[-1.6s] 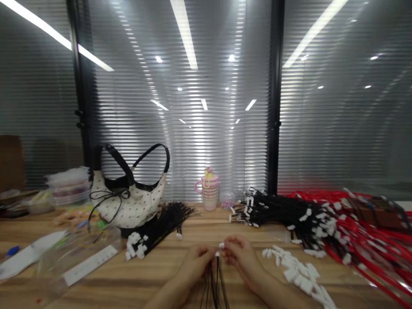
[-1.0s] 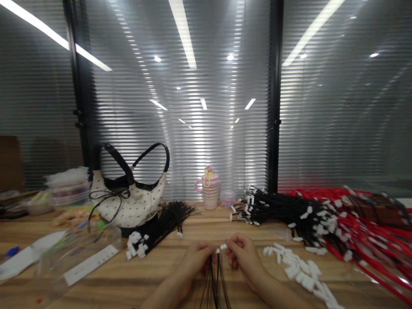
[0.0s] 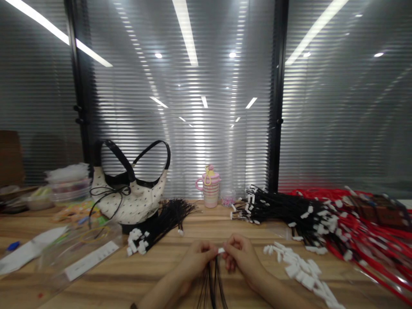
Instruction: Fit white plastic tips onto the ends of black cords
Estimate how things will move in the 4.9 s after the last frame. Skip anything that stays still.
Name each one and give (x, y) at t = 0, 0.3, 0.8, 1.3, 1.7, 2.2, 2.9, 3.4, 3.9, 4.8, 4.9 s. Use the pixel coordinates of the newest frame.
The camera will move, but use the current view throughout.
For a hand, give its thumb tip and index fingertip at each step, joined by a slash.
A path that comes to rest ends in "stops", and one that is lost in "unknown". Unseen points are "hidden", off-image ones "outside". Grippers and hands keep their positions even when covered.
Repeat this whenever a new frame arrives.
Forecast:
bunch of black cords: (213, 280) (213, 281) (213, 279) (213, 279) (214, 275) (217, 278) (226, 275) (227, 298) (224, 302) (221, 306) (221, 305)
white plastic tip: (221, 251) (222, 249) (222, 249) (221, 250) (219, 239) (223, 245) (213, 235) (219, 243) (219, 245) (223, 248) (223, 249)
left hand: (224, 248)/(217, 258) (223, 247)/(219, 255) (222, 245)/(217, 259) (222, 247)/(219, 259) (217, 240)/(219, 249) (222, 243)/(223, 254) (211, 237)/(210, 243) (217, 244)/(216, 248) (220, 245)/(216, 250) (224, 249)/(219, 258) (224, 249)/(218, 259)
right hand: (222, 242)/(229, 250) (223, 242)/(229, 249) (223, 241)/(229, 248) (221, 243)/(228, 250) (217, 250)/(219, 257) (218, 253)/(219, 260) (265, 210)/(261, 209) (254, 209)/(247, 204) (227, 249)/(231, 258) (231, 258)/(231, 262) (230, 256)/(231, 261)

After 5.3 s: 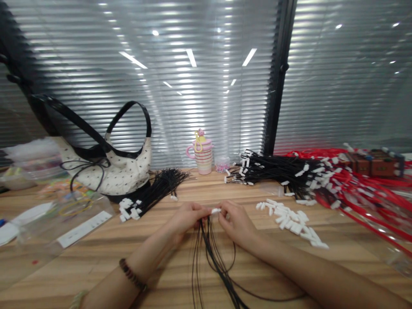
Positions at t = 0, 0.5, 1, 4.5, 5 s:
bunch of black cords: (212, 255) (211, 253) (210, 249) hidden (192, 233)
white plastic tip: (216, 211) (216, 211) (215, 211) hidden (204, 215)

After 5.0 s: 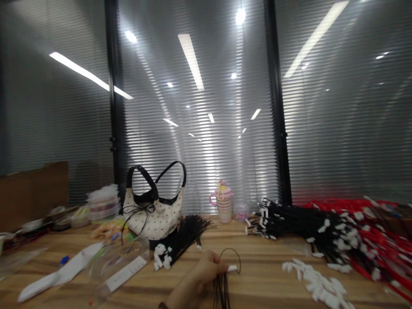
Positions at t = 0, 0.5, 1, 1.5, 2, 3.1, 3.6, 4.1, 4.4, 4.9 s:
bunch of black cords: (222, 288) (227, 306) (226, 299) (225, 295) (224, 289) (227, 301) (227, 300) (226, 298) (225, 294) (225, 292)
white plastic tip: (232, 268) (233, 264) (232, 261) stops
left hand: (234, 264)/(221, 271) (236, 261)/(225, 272) (233, 258)/(226, 270) stops

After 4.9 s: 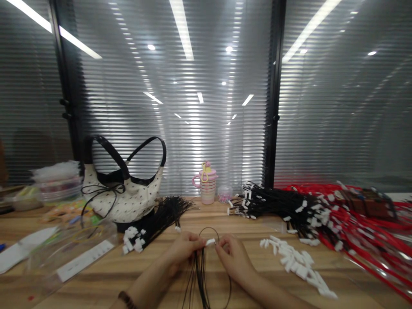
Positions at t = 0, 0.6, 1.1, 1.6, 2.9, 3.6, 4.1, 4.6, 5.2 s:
bunch of black cords: (200, 274) (199, 273) (199, 274) (199, 273) (210, 295) (209, 294) (209, 293) (209, 293) (212, 290)
white plastic tip: (210, 242) (210, 243) (211, 242) (209, 238) (219, 246) (218, 242) (218, 241) (218, 241) (215, 238)
left hand: (211, 239)/(202, 251) (210, 241)/(202, 252) (211, 241)/(203, 253) (209, 237)/(203, 249) (219, 245)/(213, 256) (217, 242)/(215, 253) (216, 242)/(214, 252) (219, 243)/(216, 253) (215, 238)/(212, 247)
right hand: (219, 246)/(218, 250) (216, 246)/(218, 251) (216, 244)/(217, 249) (216, 243)/(216, 246) (225, 233)/(224, 221) (213, 257)/(213, 269) (213, 259)/(213, 269) (216, 261)/(216, 266) (251, 216)/(246, 221)

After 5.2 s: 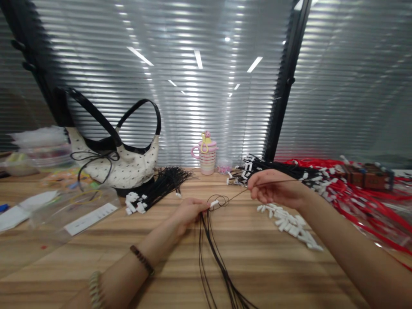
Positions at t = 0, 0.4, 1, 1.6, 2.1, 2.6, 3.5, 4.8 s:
bunch of black cords: (212, 245) (214, 250) (215, 252) (215, 252) (212, 254) (210, 254) (207, 230) (210, 237)
white plastic tip: (214, 203) (214, 203) (212, 202) (212, 202) (215, 205) (215, 208) (209, 178) (215, 211)
left hand: (214, 203)/(211, 211) (215, 204)/(213, 208) (213, 204)/(212, 205) (212, 203)/(211, 206) (214, 207)/(213, 211) (215, 208)/(212, 214) (206, 181)/(207, 185) (220, 211)/(215, 220)
right hand: (254, 184)/(248, 188) (232, 188)/(228, 191) (227, 212)/(224, 218) (226, 214)/(224, 222) (225, 218)/(227, 225) (224, 216)/(221, 222) (224, 212)/(216, 211) (217, 214)/(216, 220)

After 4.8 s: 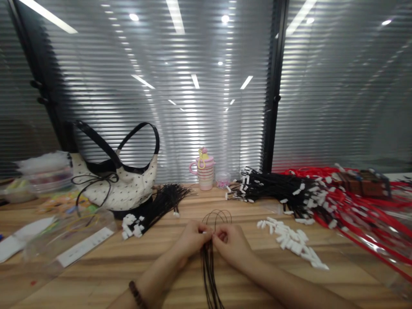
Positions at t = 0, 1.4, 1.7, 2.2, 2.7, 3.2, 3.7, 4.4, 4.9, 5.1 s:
white plastic tip: (213, 231) (217, 226) (216, 225) (215, 225) (216, 226) (216, 225) (215, 227) (216, 226) (214, 222) (213, 220)
left hand: (218, 230)/(214, 241) (216, 224)/(213, 236) (217, 223)/(213, 234) (217, 222)/(213, 233) (216, 224)/(213, 235) (217, 224)/(215, 235) (216, 225)/(213, 236) (215, 224)/(212, 236) (213, 221)/(210, 232) (211, 219)/(208, 231)
right hand: (216, 234)/(215, 240) (214, 242)/(212, 245) (215, 242)/(213, 239) (233, 203)/(226, 204) (232, 213)/(226, 210) (221, 254)/(218, 249) (221, 226)/(213, 228) (228, 204)/(224, 214) (222, 223)/(223, 229) (225, 228)/(226, 234)

